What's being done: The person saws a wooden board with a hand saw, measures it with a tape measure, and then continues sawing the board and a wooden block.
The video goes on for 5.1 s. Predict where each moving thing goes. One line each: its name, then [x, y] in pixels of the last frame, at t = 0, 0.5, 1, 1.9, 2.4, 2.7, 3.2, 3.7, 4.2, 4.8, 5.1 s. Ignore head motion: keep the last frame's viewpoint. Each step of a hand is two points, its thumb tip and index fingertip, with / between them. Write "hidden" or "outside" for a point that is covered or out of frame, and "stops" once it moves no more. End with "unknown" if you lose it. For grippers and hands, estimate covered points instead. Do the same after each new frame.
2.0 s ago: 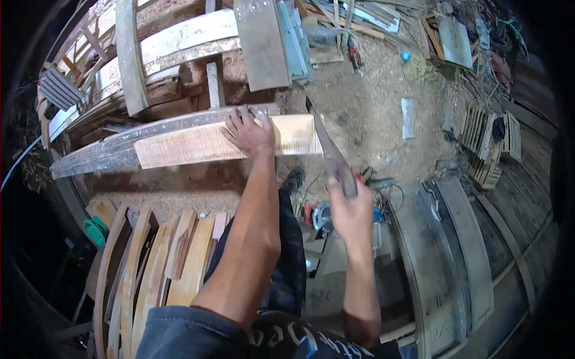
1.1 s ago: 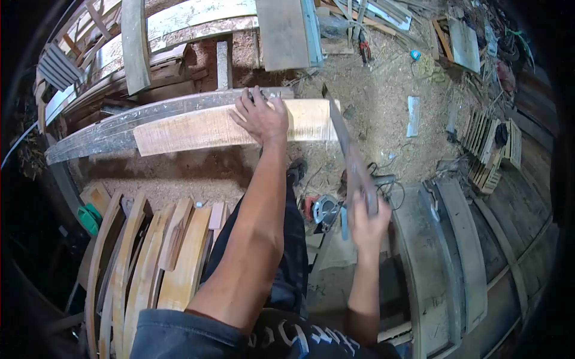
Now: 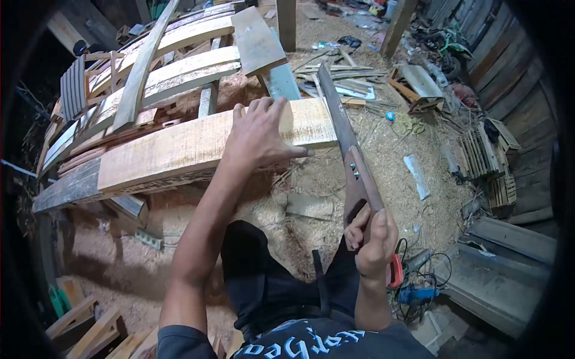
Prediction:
hand saw with wooden handle: [349, 148] [362, 185] [359, 188] [362, 186] [366, 194] [354, 170] [348, 140] [365, 197] [354, 169] [352, 208] [351, 170]
pale wooden board: [216, 141] [212, 139] [204, 138] [206, 138] [205, 139] [215, 133] [204, 146] [202, 141] [202, 140] [209, 132] [202, 138]
right hand: [381, 212]/[358, 217] [404, 233]/[376, 242] [392, 231]/[370, 248] [399, 223]/[374, 234] [408, 243]/[375, 233] [376, 196]/[352, 215] [382, 156]/[364, 169] [403, 236]/[381, 251] [380, 189]/[355, 188] [382, 242]/[363, 256] [390, 210]/[372, 227]

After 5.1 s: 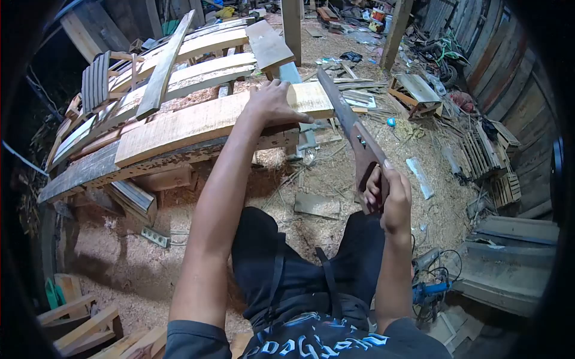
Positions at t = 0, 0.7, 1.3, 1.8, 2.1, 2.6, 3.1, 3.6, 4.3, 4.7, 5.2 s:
hand saw with wooden handle: [351, 128] [343, 136] [345, 151] [343, 129] [343, 135] [352, 143] [347, 137] [342, 114] [341, 114] [342, 113] [349, 166]
pale wooden board: [223, 118] [229, 115] [228, 113] [227, 114] [234, 106] [228, 107] [234, 107] stops
left hand: [308, 127]/[283, 86] [305, 121]/[295, 80] [298, 120]/[296, 78] [300, 124]/[297, 81] [301, 123]/[304, 82] [306, 116]/[299, 77] [300, 121]/[303, 81] stops
right hand: [389, 161]/[376, 181] [357, 189]/[351, 208] [360, 205]/[350, 224] [362, 169]/[351, 191] [348, 182]/[340, 202] [375, 187]/[366, 212] [368, 192]/[358, 213] [357, 154]/[347, 176] [356, 160]/[348, 183] [349, 168]/[341, 173] [359, 226]/[343, 236]

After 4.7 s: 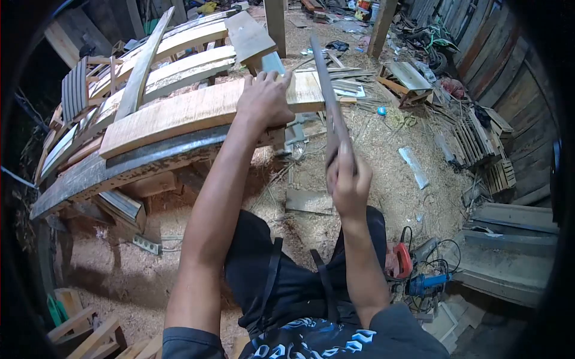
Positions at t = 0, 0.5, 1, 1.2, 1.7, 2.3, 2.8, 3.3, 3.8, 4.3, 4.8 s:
hand saw with wooden handle: [332, 106] [342, 165] [334, 121] [342, 119] [334, 124] [362, 137] [337, 130] [340, 132] [332, 103] [328, 107] [333, 124]
pale wooden board: [211, 108] [212, 107] [210, 106] [211, 109] [212, 106] [218, 105] [218, 106] [215, 105] [210, 109] [204, 121] [202, 122]
left hand: [286, 116]/[288, 73] [284, 114]/[286, 70] [286, 117]/[287, 73] [289, 113]/[286, 70] [291, 115]/[287, 68] [308, 82]/[281, 71] [303, 68]/[285, 76] [305, 66]/[293, 53] [306, 67]/[291, 79] [300, 73]/[284, 89] [293, 73]/[280, 85]
right hand: [342, 168]/[333, 172] [356, 233]/[338, 242] [347, 171]/[335, 193] [370, 162]/[358, 185] [337, 183]/[331, 201] [380, 201]/[365, 221] [356, 198]/[343, 216] [369, 203]/[351, 223] [352, 148]/[336, 174] [350, 164]/[342, 188] [363, 186]/[351, 210]

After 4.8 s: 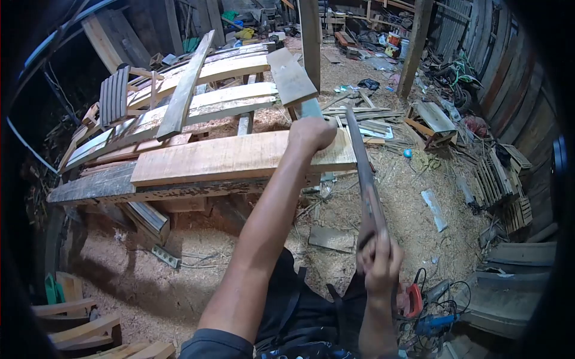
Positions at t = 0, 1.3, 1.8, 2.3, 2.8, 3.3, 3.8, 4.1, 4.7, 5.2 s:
hand saw with wooden handle: [365, 177] [369, 208] [364, 180] [363, 170] [363, 217] [362, 186] [362, 175] [362, 187] [360, 196] [365, 214]
pale wooden board: [243, 156] [251, 154] [252, 154] [252, 152] [256, 152] [255, 151] [254, 151] [254, 149] [250, 157] [247, 157]
left hand: [331, 121]/[318, 130] [330, 121]/[319, 129] [336, 124]/[322, 131] [335, 123]/[321, 129] [336, 122]/[321, 126] [336, 123]/[321, 128] [329, 120]/[321, 124] [330, 122]/[323, 124] [325, 126]/[315, 132] [322, 130]/[319, 133]
right hand: [385, 233]/[372, 252] [383, 275]/[367, 288] [377, 239]/[364, 259] [377, 226]/[363, 240] [368, 280]/[353, 289] [366, 243]/[354, 256] [367, 239]/[356, 252] [361, 245]/[350, 261] [369, 266]/[359, 279] [376, 287]/[361, 294]

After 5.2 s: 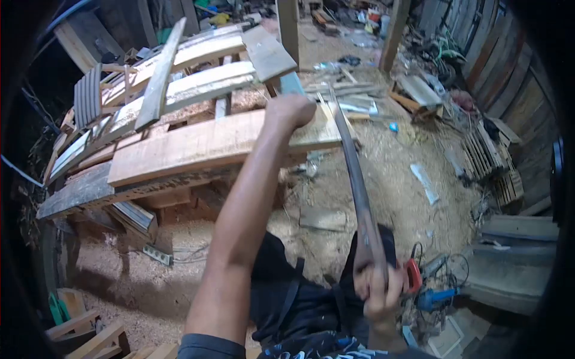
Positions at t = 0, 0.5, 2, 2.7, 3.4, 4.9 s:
hand saw with wooden handle: [359, 191] [351, 176] [374, 197] [365, 162] [373, 186] [327, 73]
pale wooden board: [226, 140] [224, 137] [225, 132] [221, 136] [224, 125] [194, 144]
left hand: [305, 105]/[301, 108] [306, 108]/[303, 111] [276, 115]/[232, 114] [269, 112]/[226, 117] [309, 127]/[276, 106] [273, 122]/[252, 120]
right hand: [378, 270]/[362, 278] [371, 244]/[356, 256] [416, 249]/[412, 293] [394, 198]/[395, 240] [411, 229]/[410, 274] [365, 62]/[391, 113]

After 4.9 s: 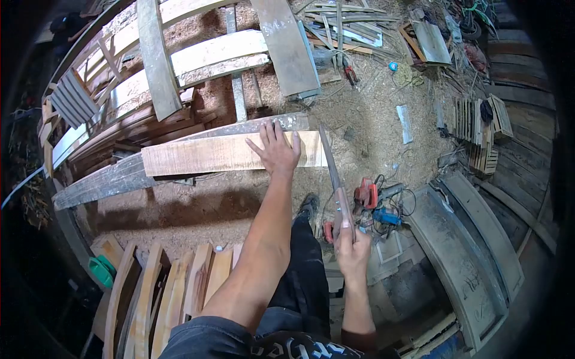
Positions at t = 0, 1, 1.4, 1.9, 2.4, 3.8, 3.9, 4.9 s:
hand saw with wooden handle: [337, 184] [338, 184] [331, 158] [340, 185] [338, 169] [359, 144] [374, 162] [352, 150]
pale wooden board: [234, 153] [235, 154] [236, 154] [235, 147] [237, 146] [246, 147] stops
left hand: [293, 134]/[274, 122] [294, 135]/[275, 122] [293, 133]/[274, 121] [299, 138]/[279, 121] [298, 138]/[279, 122] [281, 123]/[246, 131] stops
right hand: [346, 223]/[341, 244] [349, 219]/[344, 242] [340, 174]/[337, 197] [354, 205]/[347, 229] [354, 187]/[352, 209] [383, 171]/[381, 189] [412, 198]/[405, 212] [374, 189]/[370, 203]

